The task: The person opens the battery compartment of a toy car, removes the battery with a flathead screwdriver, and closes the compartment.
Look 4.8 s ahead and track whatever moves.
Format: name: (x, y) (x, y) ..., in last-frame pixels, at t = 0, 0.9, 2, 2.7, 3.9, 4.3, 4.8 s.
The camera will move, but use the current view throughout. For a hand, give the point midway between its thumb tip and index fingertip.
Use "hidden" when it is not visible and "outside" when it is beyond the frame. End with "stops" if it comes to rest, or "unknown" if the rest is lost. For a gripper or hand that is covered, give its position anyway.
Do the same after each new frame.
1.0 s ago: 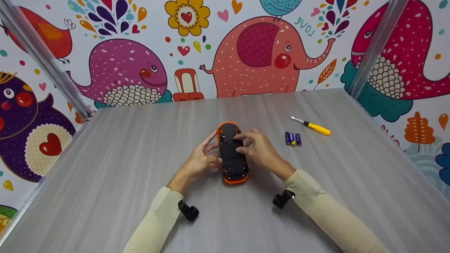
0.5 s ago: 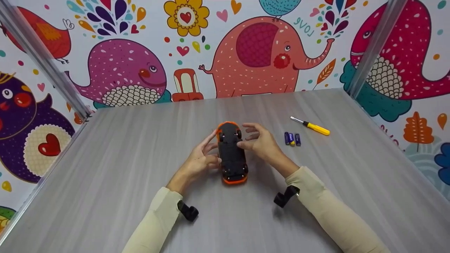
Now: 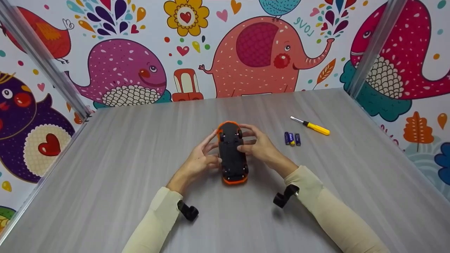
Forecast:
orange toy car: (233, 153) (232, 154) (230, 147) (231, 146) (226, 149) stops
left hand: (219, 149) (218, 149) (217, 142) (219, 141) (216, 139) stops
right hand: (238, 140) (237, 141) (232, 146) (233, 144) (227, 146) stops

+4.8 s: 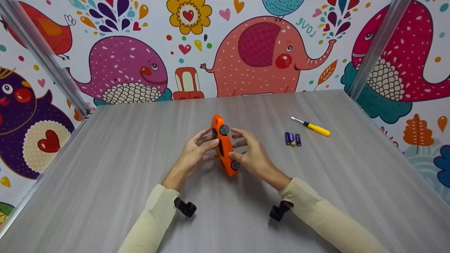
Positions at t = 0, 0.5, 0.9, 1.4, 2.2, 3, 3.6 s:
orange toy car: (225, 145) (226, 145) (226, 144) (221, 139) (212, 137) (204, 138) (203, 141)
left hand: (215, 136) (215, 136) (212, 136) (212, 141) (204, 144) (196, 147) (194, 148)
right hand: (229, 145) (228, 145) (232, 142) (230, 137) (221, 137) (213, 137) (212, 139)

